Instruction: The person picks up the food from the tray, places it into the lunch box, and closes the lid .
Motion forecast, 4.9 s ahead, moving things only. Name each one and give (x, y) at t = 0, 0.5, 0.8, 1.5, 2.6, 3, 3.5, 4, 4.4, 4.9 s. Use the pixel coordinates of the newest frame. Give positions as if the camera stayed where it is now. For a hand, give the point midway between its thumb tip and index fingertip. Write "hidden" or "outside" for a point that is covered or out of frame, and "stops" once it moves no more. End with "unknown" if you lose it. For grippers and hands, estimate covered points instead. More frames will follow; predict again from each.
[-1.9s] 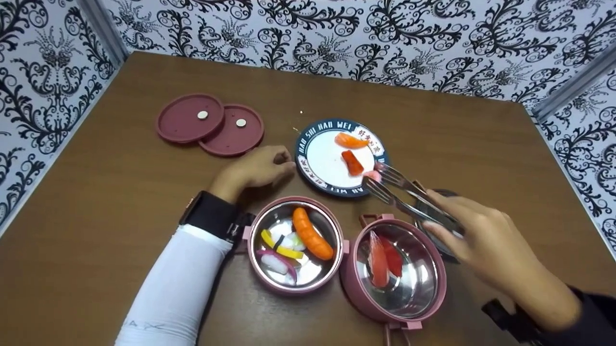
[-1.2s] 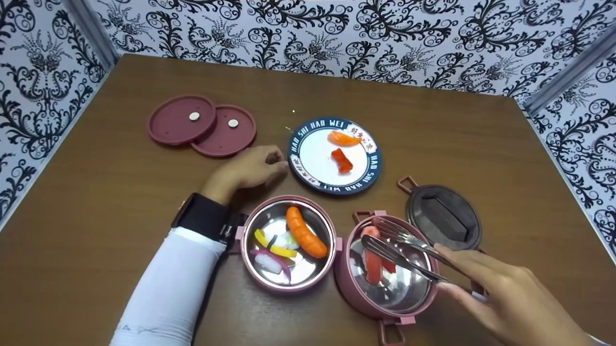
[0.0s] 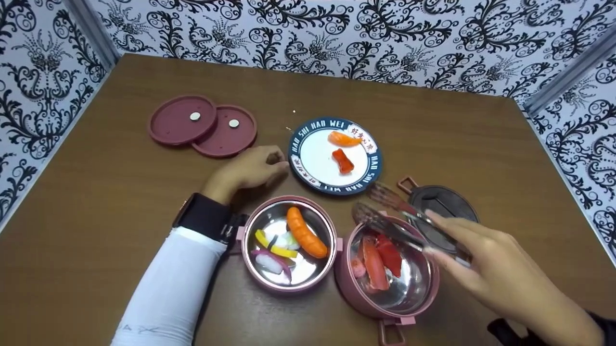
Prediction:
metal tongs with white handles: (416, 228) (399, 177) (389, 159) (380, 147) (375, 150) (379, 154) (389, 164) (405, 193) (424, 224) (423, 250)
orange salmon sushi: (345, 139) (345, 139) (345, 139) (345, 139) (348, 140) (352, 143) (355, 146) (363, 166) (376, 194) (372, 220)
right hand: (428, 235) (405, 183) (395, 170) (388, 161) (378, 163) (385, 166) (398, 173) (419, 204) (439, 240) (441, 264)

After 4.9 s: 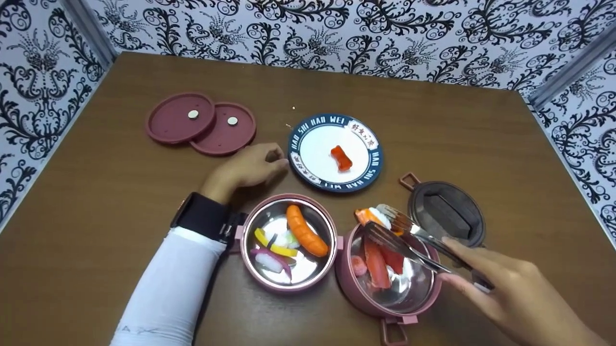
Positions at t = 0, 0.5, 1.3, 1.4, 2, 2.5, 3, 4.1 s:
metal tongs with white handles: (425, 248) (434, 259) (427, 231) (423, 225) (399, 186) (383, 173) (380, 173) (412, 197)
orange salmon sushi: (373, 218) (383, 231) (373, 238) stops
red-orange meat strip: (341, 158) (341, 158) (341, 158) (341, 158) (341, 158) (341, 158) (342, 156) (361, 168)
right hand: (443, 262) (455, 278) (443, 246) (438, 238) (407, 191) (389, 183) (387, 184) (422, 207)

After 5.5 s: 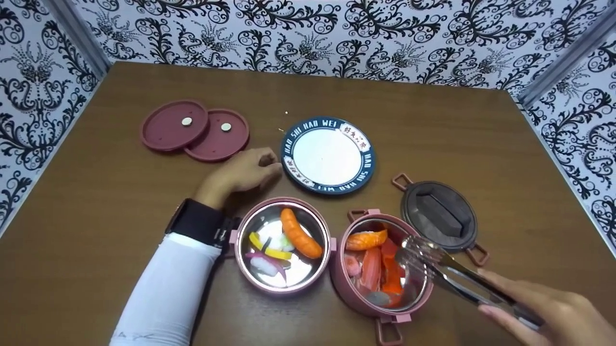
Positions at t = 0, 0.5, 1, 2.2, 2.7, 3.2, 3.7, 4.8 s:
metal tongs with white handles: (462, 278) (470, 213) (487, 176) (483, 185) (487, 190) stops
round pink lid with white valve: (174, 126) (174, 126) (174, 126) (174, 126) (174, 126) (174, 126) (177, 122) (297, 134)
left hand: (281, 170) (281, 169) (281, 169) (281, 169) (280, 170) (277, 168) (203, 131) (301, 174)
right hand: (478, 297) (482, 229) (493, 184) (484, 188) (478, 152) (410, 161) (415, 168) (421, 166)

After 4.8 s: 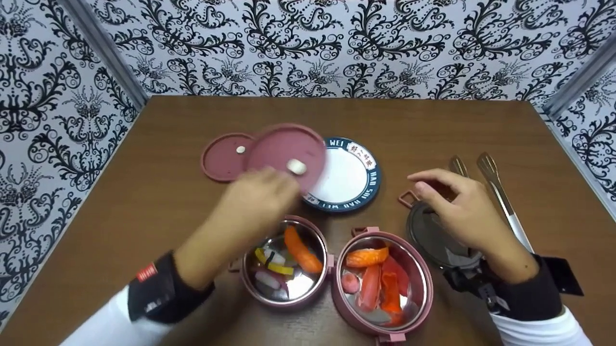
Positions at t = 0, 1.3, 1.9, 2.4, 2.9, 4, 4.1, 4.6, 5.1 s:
round pink lid with white valve: (286, 160) (387, 278) (386, 282) (390, 278) (391, 278) (400, 273) (400, 273) (401, 273) (389, 264)
deep pink lunch box with steel lining: (382, 284) (382, 284) (386, 287) (391, 284) (393, 284) (399, 278) (399, 278) (399, 278) (386, 270)
left hand: (294, 195) (402, 334) (405, 316) (406, 306) (407, 305) (415, 299) (415, 298) unknown
right hand: (414, 185) (384, 231) (376, 235) (376, 233) (374, 232) (382, 228) (382, 229) (382, 228) (384, 223)

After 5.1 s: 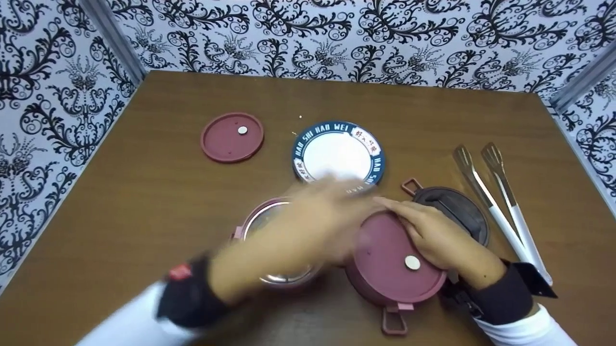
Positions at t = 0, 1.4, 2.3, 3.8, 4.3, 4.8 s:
round pink lid with white valve: (232, 137) (224, 138) (246, 182) (282, 241) (285, 242) (286, 237)
right hand: (388, 210) (391, 200) (389, 197) (303, 212) (304, 242) (302, 237)

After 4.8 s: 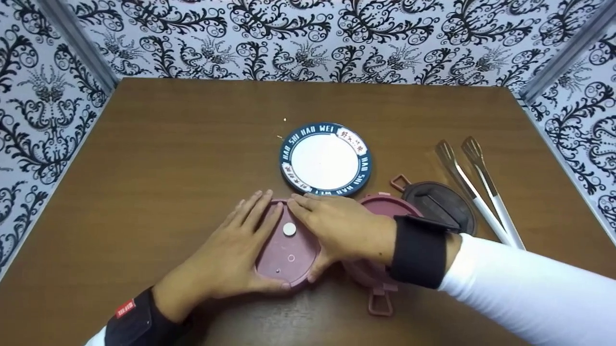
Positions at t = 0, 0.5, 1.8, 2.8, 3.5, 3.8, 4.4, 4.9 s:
round pink lid with white valve: (383, 237) (383, 237) (383, 237) (383, 237) (383, 237) (383, 237) (383, 237) (398, 249)
deep pink lunch box with steel lining: (378, 267) (378, 267) (378, 267) (378, 267) (378, 267) (378, 267) (378, 267) (409, 265)
right hand: (298, 242) (298, 241) (300, 240) (312, 230) (355, 204) (378, 194) (376, 201) (382, 206)

